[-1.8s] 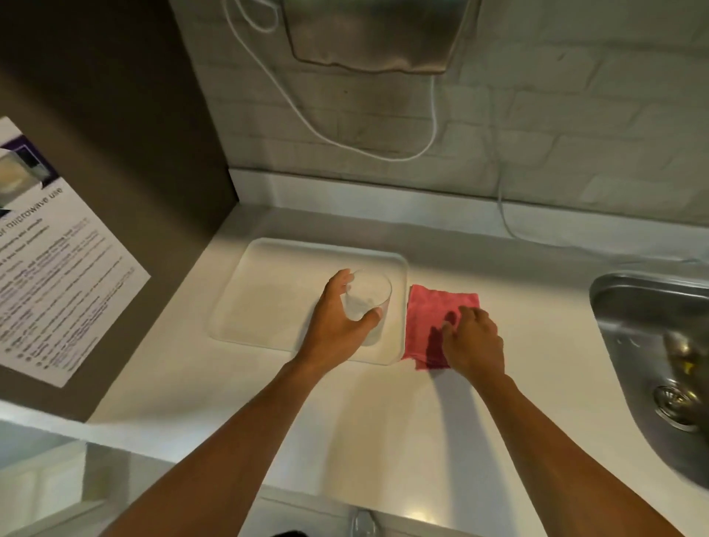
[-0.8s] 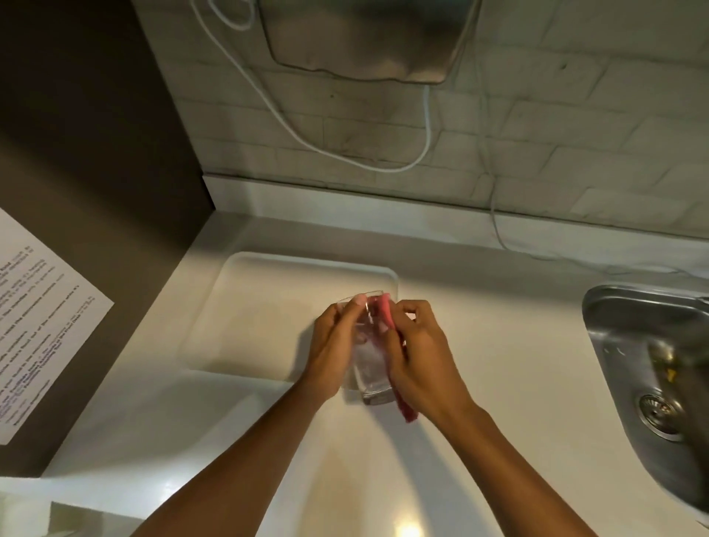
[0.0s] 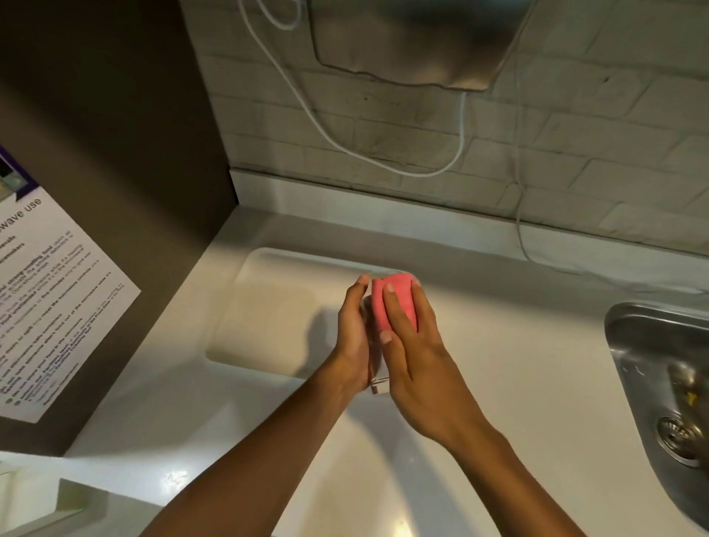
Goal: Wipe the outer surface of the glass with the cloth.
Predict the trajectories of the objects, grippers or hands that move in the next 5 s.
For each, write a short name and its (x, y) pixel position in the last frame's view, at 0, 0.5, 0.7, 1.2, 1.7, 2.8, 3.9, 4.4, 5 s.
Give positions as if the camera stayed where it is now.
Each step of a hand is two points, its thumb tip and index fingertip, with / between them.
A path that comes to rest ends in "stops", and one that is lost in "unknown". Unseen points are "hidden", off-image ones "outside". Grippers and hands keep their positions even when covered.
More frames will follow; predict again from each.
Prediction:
clear drinking glass: (376, 335) (366, 348) (370, 347) (359, 340) (357, 342) (358, 356) (357, 347) (367, 359) (361, 334)
pink cloth: (394, 316) (374, 330) (383, 329) (370, 346) (366, 345) hidden (370, 351) (379, 349) (385, 360)
left hand: (366, 279)/(398, 295) (354, 288)/(389, 303) (352, 289)/(391, 306) (340, 283)/(382, 307) (340, 283)/(380, 307) (360, 289)/(374, 285) (346, 284)/(388, 290) (350, 288)/(395, 300) (329, 274)/(376, 298)
right hand: (384, 332)/(386, 281) (364, 350)/(369, 290) (374, 339)/(390, 282) (358, 357)/(370, 294) (359, 359)/(364, 303) unknown

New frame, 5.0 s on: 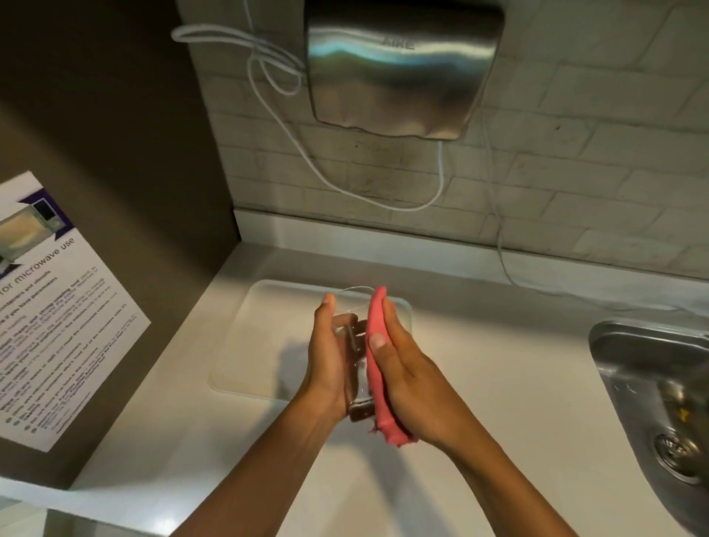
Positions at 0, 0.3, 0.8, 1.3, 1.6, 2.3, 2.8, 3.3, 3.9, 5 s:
clear drinking glass: (359, 353) (357, 367) (360, 367) (364, 352) (357, 359) (364, 347) (362, 359) (364, 354) (348, 343) (350, 345)
pink cloth: (381, 365) (368, 355) (372, 354) (382, 359) (381, 355) (381, 346) (377, 358) (380, 352) (364, 374) (361, 359)
left hand: (329, 297)/(372, 320) (366, 313)/(396, 314) (346, 303)/(387, 311) (340, 286)/(363, 307) (368, 296)/(383, 301) (340, 290)/(389, 306) (346, 299)/(392, 315) (344, 297)/(393, 312) (322, 291)/(376, 312) (332, 291)/(382, 313)
right hand: (371, 332)/(382, 285) (356, 332)/(366, 282) (364, 326)/(377, 276) (379, 329)/(403, 282) unknown

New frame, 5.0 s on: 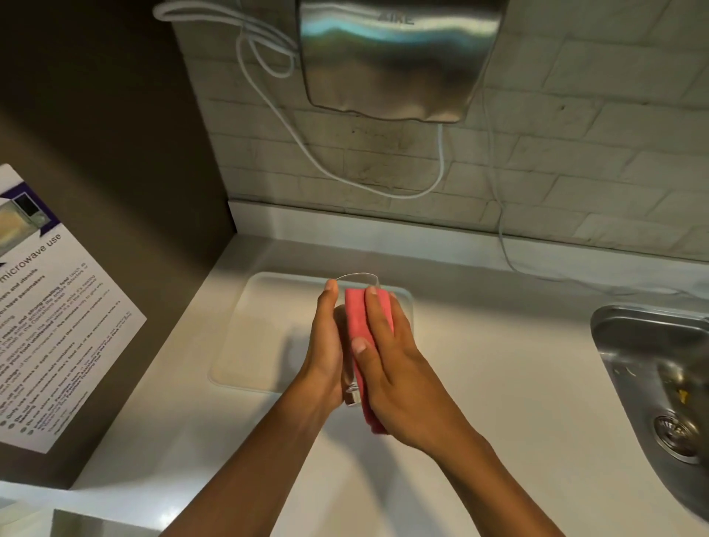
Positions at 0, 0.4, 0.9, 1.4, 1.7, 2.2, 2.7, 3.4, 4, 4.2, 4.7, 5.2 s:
clear drinking glass: (352, 338) (363, 343) (358, 356) (352, 346) (345, 337) (350, 348) (359, 349) (376, 367) (371, 359) (372, 352) (361, 351) (345, 334)
pink cloth: (364, 352) (382, 345) (373, 352) (360, 352) (366, 377) (370, 377) (379, 373) (393, 363) (398, 368) (396, 366) (374, 361) (366, 367)
left hand: (332, 283)/(384, 304) (339, 282)/(379, 309) (357, 290)/(381, 304) (339, 287)/(388, 302) (318, 283)/(375, 307) (319, 297)/(380, 315) (332, 296)/(389, 315) (357, 304)/(402, 325) (350, 296)/(391, 329) (346, 288)/(370, 314) (361, 285)/(390, 305) (316, 276)/(370, 303)
right hand: (356, 339)/(368, 284) (383, 311)/(396, 272) (374, 317)/(393, 271) (354, 336)/(364, 277) (358, 344)/(370, 289) (360, 357)/(367, 300) (372, 353)/(379, 296) (391, 317)/(402, 273) (395, 318)/(379, 300) (402, 319)/(413, 279) (371, 328)/(401, 278) (357, 351)/(368, 290)

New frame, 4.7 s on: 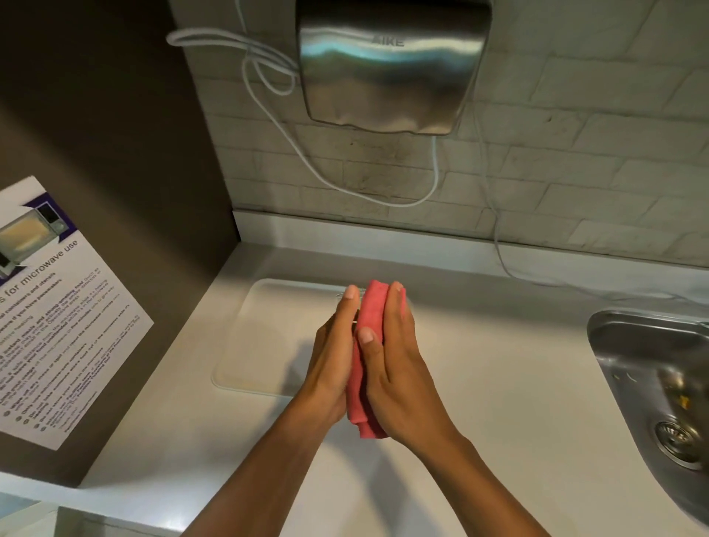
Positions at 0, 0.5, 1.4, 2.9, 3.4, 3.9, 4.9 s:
clear drinking glass: (357, 349) (343, 334) (344, 330) (333, 353) (329, 360) (336, 352) (330, 349)
pink cloth: (369, 358) (361, 362) (368, 363) (351, 362) (347, 368) (349, 359) (349, 372)
left hand: (356, 286)/(385, 306) (314, 279)/(367, 305) (307, 275)/(367, 299) (324, 316)/(356, 323) (332, 317)/(365, 322) (321, 324)/(362, 324) (324, 316)/(369, 323)
right hand: (366, 326)/(394, 280) (351, 347)/(363, 290) (366, 328)/(378, 281) (338, 361)/(326, 314) (339, 349)/(327, 314) (345, 334)/(329, 296) (356, 339)/(337, 306)

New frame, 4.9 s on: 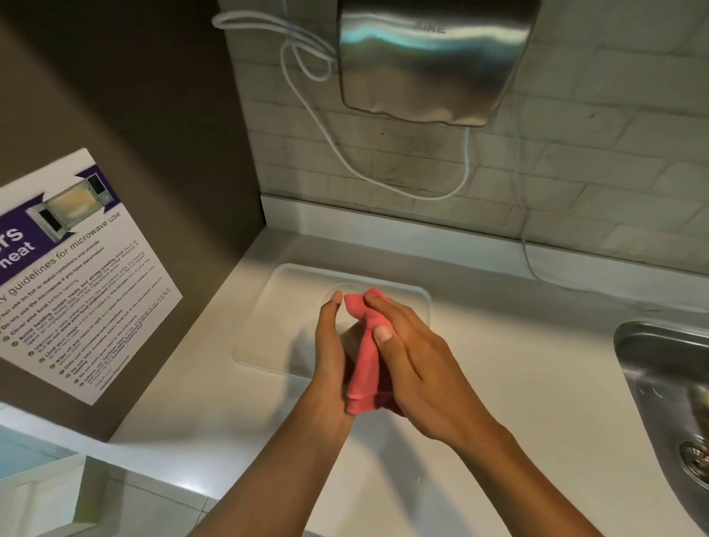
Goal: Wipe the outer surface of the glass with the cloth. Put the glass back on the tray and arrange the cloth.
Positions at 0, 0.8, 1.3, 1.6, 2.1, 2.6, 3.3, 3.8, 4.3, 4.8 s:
clear drinking glass: (350, 332) (352, 326) (354, 332) (369, 328) (393, 307) (391, 318) stops
pink cloth: (369, 354) (377, 362) (377, 356) (399, 370) (461, 346) (485, 363) (470, 365) (453, 369) (439, 363) (459, 367)
left hand: (346, 299)/(389, 311) (338, 291)/(382, 297) (342, 305)/(392, 316) (373, 295)/(387, 295) (425, 297)/(395, 266) (412, 327)/(389, 289) (411, 306)/(396, 269) (434, 336)/(433, 323) (439, 322)/(437, 315) (474, 334)/(463, 309)
right hand: (378, 323)/(360, 289) (370, 325)/(379, 283) (388, 327)/(385, 295) (372, 340)/(391, 298) (482, 335)/(473, 291) (497, 357)/(496, 318) (485, 358)/(478, 312) (471, 351)/(452, 302) (482, 350)/(459, 332) (550, 334)/(547, 345)

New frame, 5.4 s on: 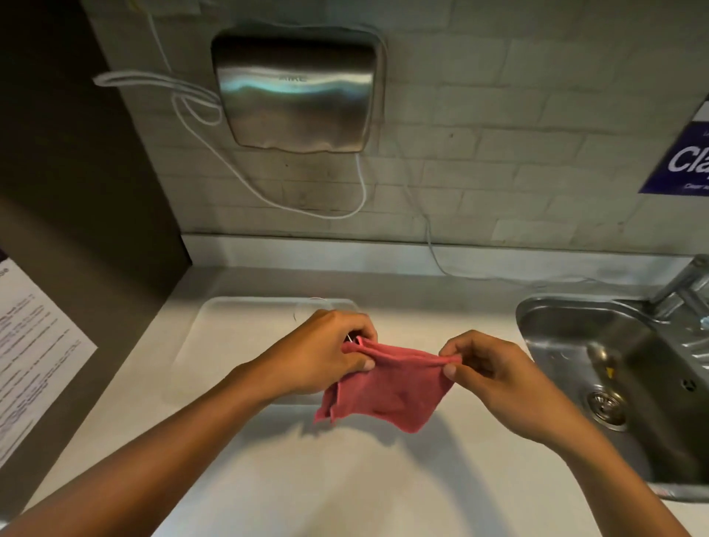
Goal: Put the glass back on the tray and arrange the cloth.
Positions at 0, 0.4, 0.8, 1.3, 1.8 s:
pink cloth: (387, 384) (403, 329) (404, 336) (400, 378) (405, 381)
left hand: (369, 363)/(372, 356) (378, 320)/(383, 313) (374, 346)/(382, 353) (355, 423)/(373, 423) (396, 392)/(395, 384)
right hand: (446, 368)/(441, 364) (441, 317)/(438, 319) (442, 349)/(432, 348) (443, 410)/(435, 404) (428, 368)/(424, 359)

